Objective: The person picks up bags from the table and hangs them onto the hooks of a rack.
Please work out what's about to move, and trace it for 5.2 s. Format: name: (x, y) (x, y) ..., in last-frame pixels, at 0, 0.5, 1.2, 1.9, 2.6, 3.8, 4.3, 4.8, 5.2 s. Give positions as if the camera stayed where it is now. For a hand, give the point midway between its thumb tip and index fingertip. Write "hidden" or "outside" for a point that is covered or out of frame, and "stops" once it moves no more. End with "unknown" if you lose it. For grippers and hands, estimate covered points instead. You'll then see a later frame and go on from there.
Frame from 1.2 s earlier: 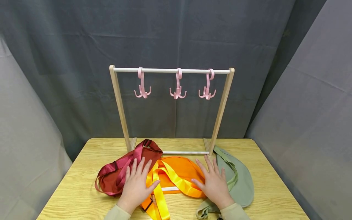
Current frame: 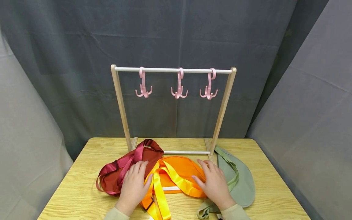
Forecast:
left hand: (157, 167) (149, 167) (140, 169) (137, 171) (138, 172) stops
right hand: (199, 167) (193, 165) (185, 161) (176, 158) (169, 158) (154, 167) (151, 168) stops

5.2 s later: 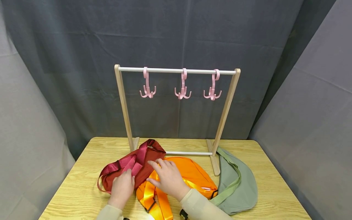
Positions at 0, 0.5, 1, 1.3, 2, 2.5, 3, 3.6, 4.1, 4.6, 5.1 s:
left hand: (139, 175) (141, 171) (144, 170) (146, 169) (150, 171) (152, 174) (153, 174) (152, 177) (150, 173) (151, 170) (153, 171)
right hand: (154, 169) (155, 167) (155, 168) (155, 168) (153, 166) (152, 167) (153, 169) (154, 168) (155, 166) (158, 163) (157, 165)

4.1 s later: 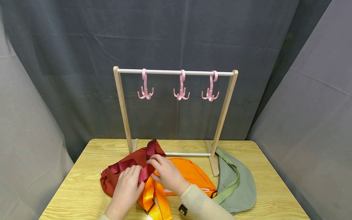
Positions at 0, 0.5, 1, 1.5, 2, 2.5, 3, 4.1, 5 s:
right hand: (155, 166) (157, 163) (156, 166) (154, 169) (155, 169) (157, 167) (158, 166) (160, 163) (162, 162)

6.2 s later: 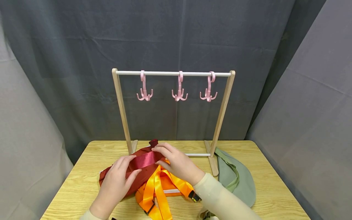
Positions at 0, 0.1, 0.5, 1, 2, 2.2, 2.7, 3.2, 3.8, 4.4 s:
left hand: (145, 163) (144, 163) (144, 162) (144, 160) (144, 151) (144, 151) (144, 147) (143, 141) (142, 135) (142, 130)
right hand: (160, 155) (160, 155) (160, 155) (160, 153) (161, 145) (161, 144) (162, 140) (161, 134) (161, 130) (161, 125)

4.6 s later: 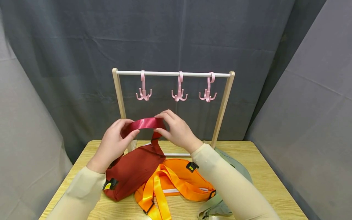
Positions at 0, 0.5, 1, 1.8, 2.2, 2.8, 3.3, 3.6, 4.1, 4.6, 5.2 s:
left hand: (143, 128) (143, 122) (143, 116) (143, 108) (142, 107) (142, 105) (138, 100) (137, 100) (137, 98) (137, 97) (137, 95)
right hand: (161, 124) (161, 120) (160, 115) (160, 109) (159, 106) (159, 104) (157, 103) (156, 103) (154, 103) stops

